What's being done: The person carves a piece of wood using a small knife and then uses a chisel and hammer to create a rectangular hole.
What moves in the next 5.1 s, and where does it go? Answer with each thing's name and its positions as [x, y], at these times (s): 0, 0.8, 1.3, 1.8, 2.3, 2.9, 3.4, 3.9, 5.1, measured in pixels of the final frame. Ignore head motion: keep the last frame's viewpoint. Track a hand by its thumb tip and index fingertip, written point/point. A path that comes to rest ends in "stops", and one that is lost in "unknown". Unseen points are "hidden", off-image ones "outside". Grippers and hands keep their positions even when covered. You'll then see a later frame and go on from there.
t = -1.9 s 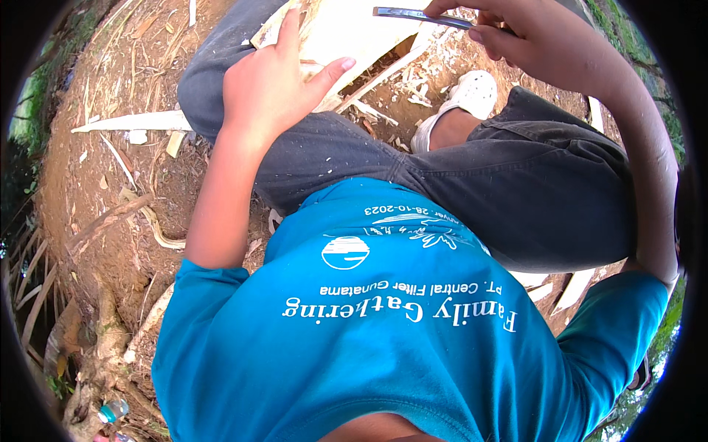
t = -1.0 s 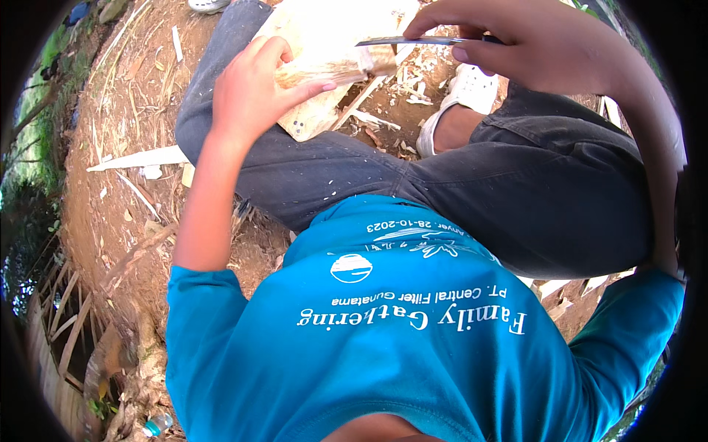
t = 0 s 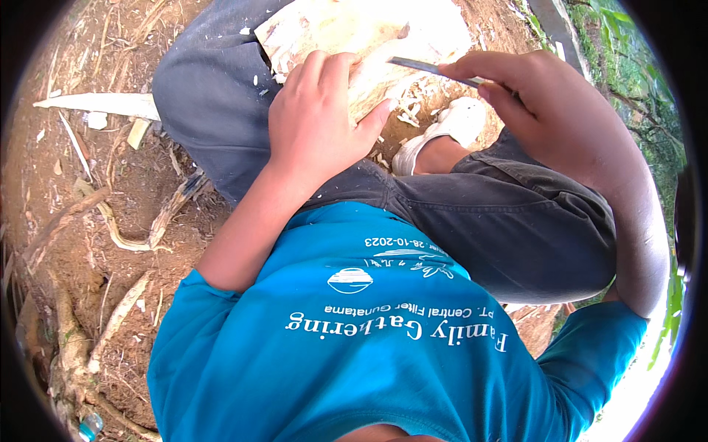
chisel with blue handle: [469, 81] [442, 57] [445, 66] [441, 58] [439, 62] [436, 58] [440, 58] [464, 40] [438, 41]
small wooden block: [365, 88] [372, 83] [371, 83] [368, 79] [366, 80] [366, 78] [363, 78] [367, 73] [371, 77]
left hand: [380, 103]/[355, 62] [367, 115]/[333, 92] [368, 110]/[334, 85] [369, 106]/[330, 87] [368, 110]/[331, 90] [369, 112]/[330, 92] [371, 105]/[325, 92] [368, 113]/[328, 93] [366, 111]/[328, 93]
right hand: [491, 80]/[460, 66] [469, 59]/[441, 54] [465, 67]/[439, 58] [446, 55]/[421, 44] [454, 62]/[425, 55] [449, 57]/[422, 48] [453, 61]/[426, 51] [481, 35]/[453, 29] [443, 41]/[426, 33]

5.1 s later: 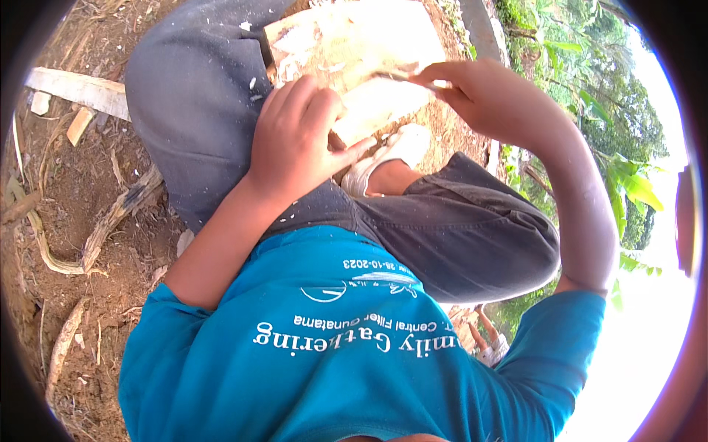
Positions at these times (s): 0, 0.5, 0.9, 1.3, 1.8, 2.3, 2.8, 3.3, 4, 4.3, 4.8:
chisel with blue handle: [435, 86] [433, 87] [471, 91] [471, 77] [542, 143] [558, 173] [572, 183] [572, 191] [572, 204] [563, 201] [527, 158]
small wooden block: [373, 107] [373, 104] [373, 102] [389, 104] [396, 112] [345, 75] [373, 61] [381, 57] [417, 50] [404, 66] [389, 88]
right hand: [441, 88]/[424, 75] [445, 88]/[423, 76] [484, 98]/[463, 83] [483, 83]/[460, 58] [545, 155]/[532, 120] [569, 186]/[552, 151] [580, 204]/[570, 161] [580, 212]/[572, 166] [580, 225]/[570, 180] [570, 221]/[560, 178] [524, 174]/[517, 130]

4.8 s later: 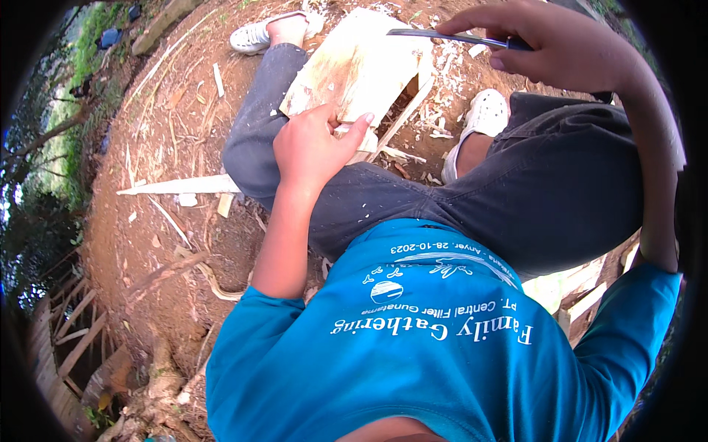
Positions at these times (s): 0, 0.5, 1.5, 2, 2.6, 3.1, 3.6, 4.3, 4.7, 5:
chisel with blue handle: [487, 42] [466, 48] [484, 57] [472, 13] outside [428, 24] [361, 32] [352, 38] stops
small wooden block: [361, 88] [361, 95] [372, 95] [357, 98] [349, 76] [367, 90] [368, 95] stops
left hand: [368, 125]/[332, 130] [359, 131]/[333, 96] [360, 102]/[379, 86] [432, 104]/[374, 76] [347, 111]/[351, 67] [342, 112]/[364, 72] [377, 40]/[384, 26] [363, 37]/[374, 31] stops
right hand: [496, 60]/[452, 29] [476, 59]/[430, 36] [521, 66]/[488, 46] [498, 27]/[466, 4] [509, 3]/outside outside outside outside outside outside

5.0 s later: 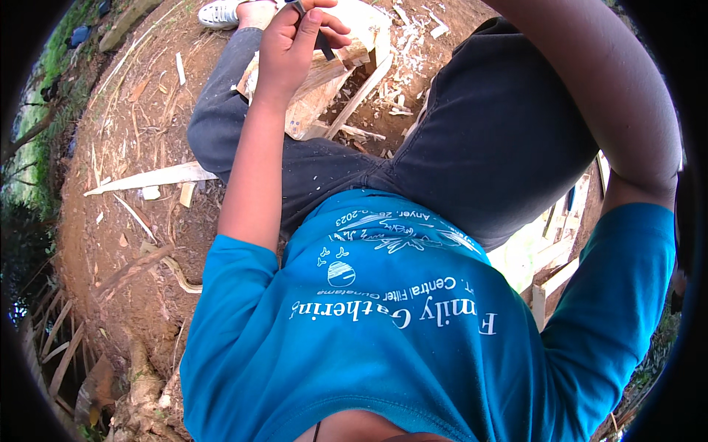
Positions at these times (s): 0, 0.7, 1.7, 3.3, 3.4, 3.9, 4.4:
chisel with blue handle: [301, 10] [303, 10] outside [295, 2] outside stops
left hand: [312, 10]/[325, 7] [315, 10]/[328, 8] outside outside outside stops

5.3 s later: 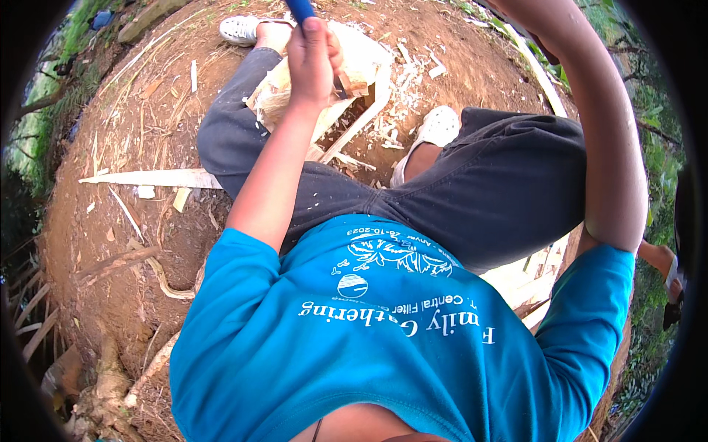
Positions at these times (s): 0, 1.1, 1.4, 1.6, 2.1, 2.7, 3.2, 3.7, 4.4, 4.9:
chisel with blue handle: [313, 35] [295, 32] [295, 32] [293, 32] [295, 33] [296, 33] [302, 28] [277, 32] [279, 34] hidden
hammer with dark handle: [538, 42] [533, 22] [531, 23] [528, 21] [506, 24] hidden hidden hidden [517, 8] [521, 8]
left hand: [306, 20]/[328, 34] [283, 10]/[302, 28] [283, 9]/[300, 28] [284, 10]/[300, 28] [283, 8]/[300, 26] [288, 12]/[306, 27] [298, 12]/[316, 29] [254, 15]/[287, 25] [262, 17]/[292, 27] unknown

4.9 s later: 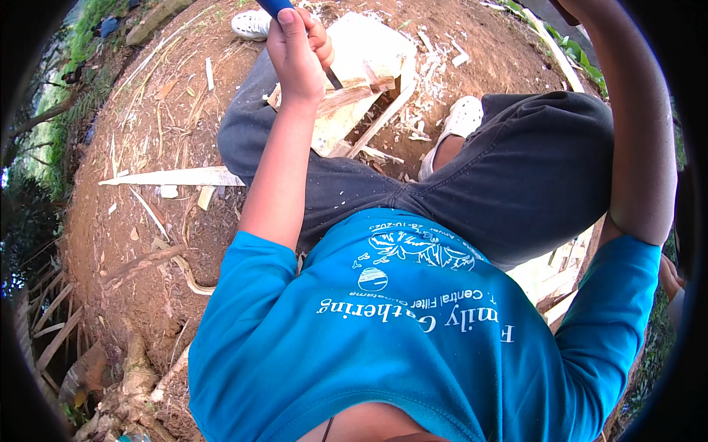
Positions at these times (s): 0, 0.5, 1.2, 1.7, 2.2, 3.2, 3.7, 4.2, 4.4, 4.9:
chisel with blue handle: hidden hidden [298, 34] [308, 28] [313, 25] [285, 31] [293, 34] [297, 31] [275, 39] [253, 52]

